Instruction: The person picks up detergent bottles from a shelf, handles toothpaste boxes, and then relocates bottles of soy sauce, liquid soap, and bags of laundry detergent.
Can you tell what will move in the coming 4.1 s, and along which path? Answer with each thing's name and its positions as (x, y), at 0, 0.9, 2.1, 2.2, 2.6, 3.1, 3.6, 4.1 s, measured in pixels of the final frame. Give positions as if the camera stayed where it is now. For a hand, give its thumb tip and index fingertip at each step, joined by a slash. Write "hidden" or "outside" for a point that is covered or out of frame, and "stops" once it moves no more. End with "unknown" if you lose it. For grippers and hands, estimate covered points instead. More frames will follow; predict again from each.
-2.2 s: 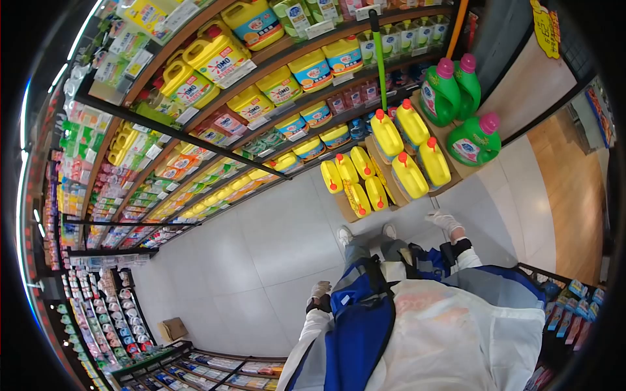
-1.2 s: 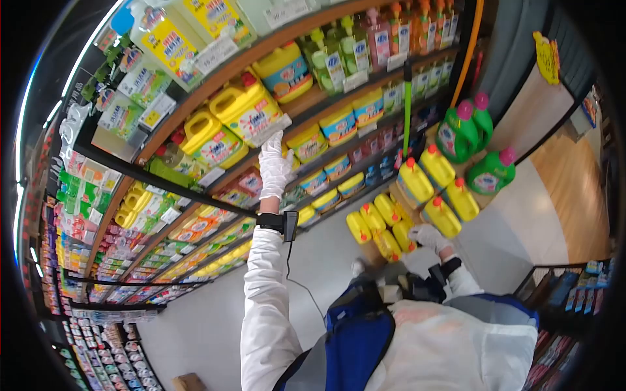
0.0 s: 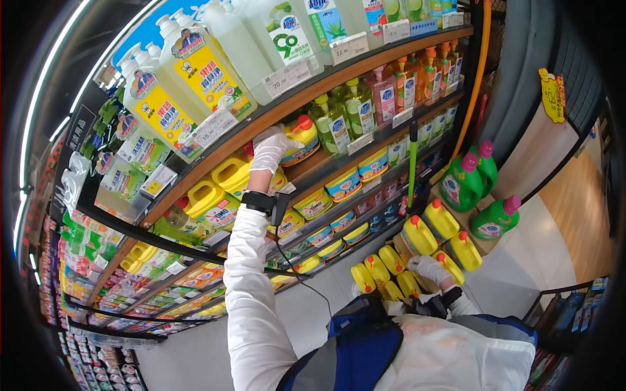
yellow detergent jug with blue label: (298, 140) (301, 152) (384, 241) (385, 241) (385, 241) (383, 239) (390, 242) (396, 246)
left hand: (299, 139)/(283, 128) (306, 147)/(285, 134) (364, 219)/(358, 226) (366, 216)/(361, 224) (362, 212)/(358, 223) (307, 149)/(291, 129) (284, 107)/(275, 107) (277, 108)/(271, 108)
right hand: (409, 268)/(410, 265) (407, 265)/(409, 263) (415, 252)/(403, 242) (416, 253)/(405, 242) (416, 252)/(404, 243) (416, 251)/(405, 244) (420, 257)/(410, 248) (426, 262)/(416, 255)

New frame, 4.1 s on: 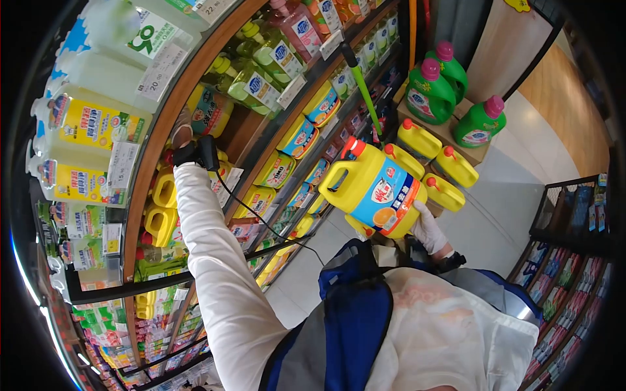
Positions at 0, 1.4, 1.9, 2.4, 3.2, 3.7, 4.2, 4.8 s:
yellow detergent jug with blue label: (376, 190) (368, 197) (380, 196) (379, 199) (384, 192) (383, 193) (367, 200) (292, 175)
yellow detergent jug with blue label: (208, 110) (211, 125) (221, 144) (217, 138) (215, 124) (211, 120) (168, 139) (168, 139)
left hand: (188, 98)/(183, 101) (190, 124)/(186, 114) (204, 140)/(198, 118) (224, 130)/(182, 98) (216, 130)/(182, 92) (237, 119)/(203, 101) (343, 214)/(315, 201) (299, 208)/(264, 210)
right hand: (414, 201)/(401, 193) (409, 202)/(394, 193) (420, 204)/(406, 193) (420, 206)/(408, 195) (425, 202)/(411, 194) (423, 203)/(409, 194) (397, 202)/(385, 193) (351, 225)/(339, 214)

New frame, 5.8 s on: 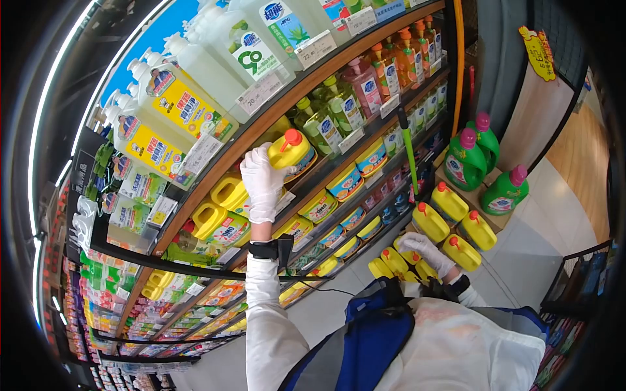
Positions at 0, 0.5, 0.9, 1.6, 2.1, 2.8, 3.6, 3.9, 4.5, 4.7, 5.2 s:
left hand: (293, 169)/(269, 144) (288, 155)/(265, 131) (274, 138)/(265, 138) (295, 157)/(279, 144) (372, 304)/(369, 302) (429, 328)/(421, 335) (519, 324)/(514, 324) (553, 316)/(548, 317) (569, 263)/(568, 263) (575, 221)/(572, 227) (554, 204)/(548, 205)
right hand: (407, 243)/(399, 245) (413, 237)/(405, 240) (435, 233)/(425, 236) (444, 238)/(433, 242) (462, 265)/(459, 269) (492, 347)/(489, 353) (540, 367)/(534, 369) (556, 362)/(552, 361) (573, 324)/(573, 320) (586, 285)/(586, 281) (599, 218)/(597, 215)

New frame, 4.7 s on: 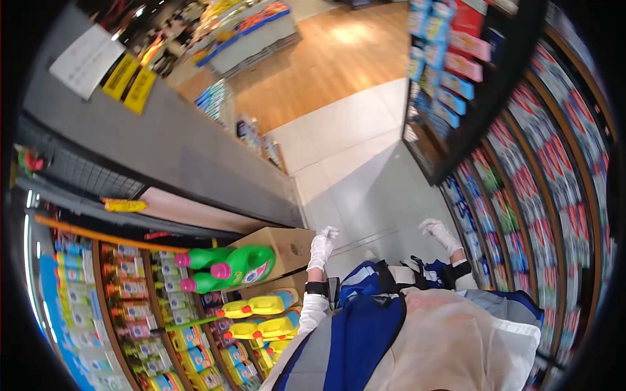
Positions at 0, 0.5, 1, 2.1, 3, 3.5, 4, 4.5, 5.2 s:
three blue-green toothpaste boxes: hidden (209, 109) (209, 109) (202, 106) (205, 121) (205, 120) (201, 117) (205, 120) (204, 121)
left hand: (328, 231)/(336, 233) (312, 227)/(311, 229) (302, 124)/(300, 132) (219, 96)/(210, 102) (219, 109)/(215, 116) (216, 115)/(216, 123) (210, 113)/(209, 121) (212, 114)/(213, 124) (252, 114)/(258, 118)
right hand: (426, 230)/(419, 230) (376, 153)/(370, 155) (353, 83)/(348, 85) (255, 71)/(258, 72) (226, 70)/(229, 73) (222, 99)/(216, 106) (214, 97)/(213, 104) (219, 98)/(220, 103) (211, 79)/(215, 80)

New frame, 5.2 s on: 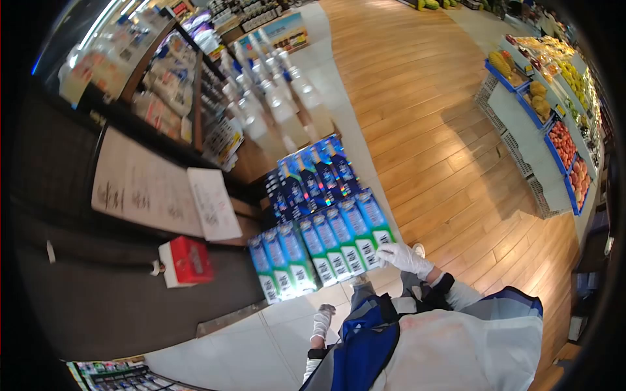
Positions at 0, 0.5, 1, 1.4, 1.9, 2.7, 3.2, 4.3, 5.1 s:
left hand: (331, 304)/(332, 305) (436, 245)/(432, 245) (424, 209)/(422, 212) (402, 120)/(399, 127) (380, 82)/(380, 95) (344, 45)/(347, 49) (300, 33)/(300, 36) (241, 48)/(242, 49) (229, 38)/(228, 40)
right hand: (378, 253)/(377, 260) (477, 196)/(478, 203) (470, 152)/(470, 155) (441, 92)/(443, 94) (401, 59)/(406, 61) (359, 22)/(366, 23) (318, 10)/(323, 11) (249, 23)/(251, 25) (255, 18)/(256, 20)

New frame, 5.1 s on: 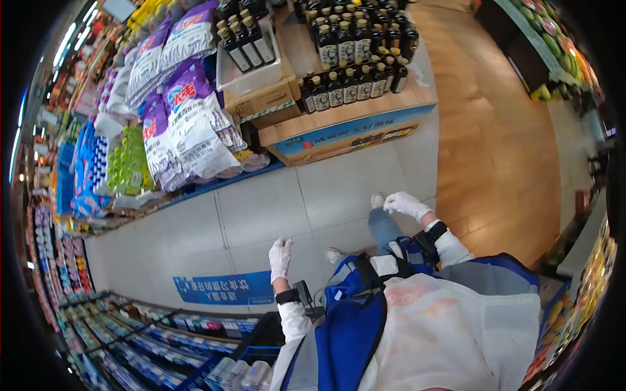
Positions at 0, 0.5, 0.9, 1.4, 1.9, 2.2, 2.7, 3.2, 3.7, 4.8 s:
small gold-capped soy sauce bottle: (399, 77) (399, 77) (399, 77) (399, 77) (399, 77) (399, 77) (399, 77) (399, 75) (401, 71) (404, 60)
left hand: (290, 240)/(287, 241) (329, 233)/(328, 234) (321, 200)/(321, 203) (328, 106)/(326, 114) (358, 102)/(355, 106) (394, 77)/(390, 81) (399, 60)/(389, 54) (395, 63)/(389, 59) (397, 65)/(391, 62) (387, 47)/(383, 41)
right hand: (386, 207)/(387, 210) (391, 143)/(392, 146) (373, 118)/(375, 120) (371, 92)/(375, 95) (401, 79)/(403, 83) (420, 70)/(421, 73) (412, 61)/(404, 54) (405, 65)/(401, 62) (405, 65)/(401, 61) (397, 54)/(392, 47)

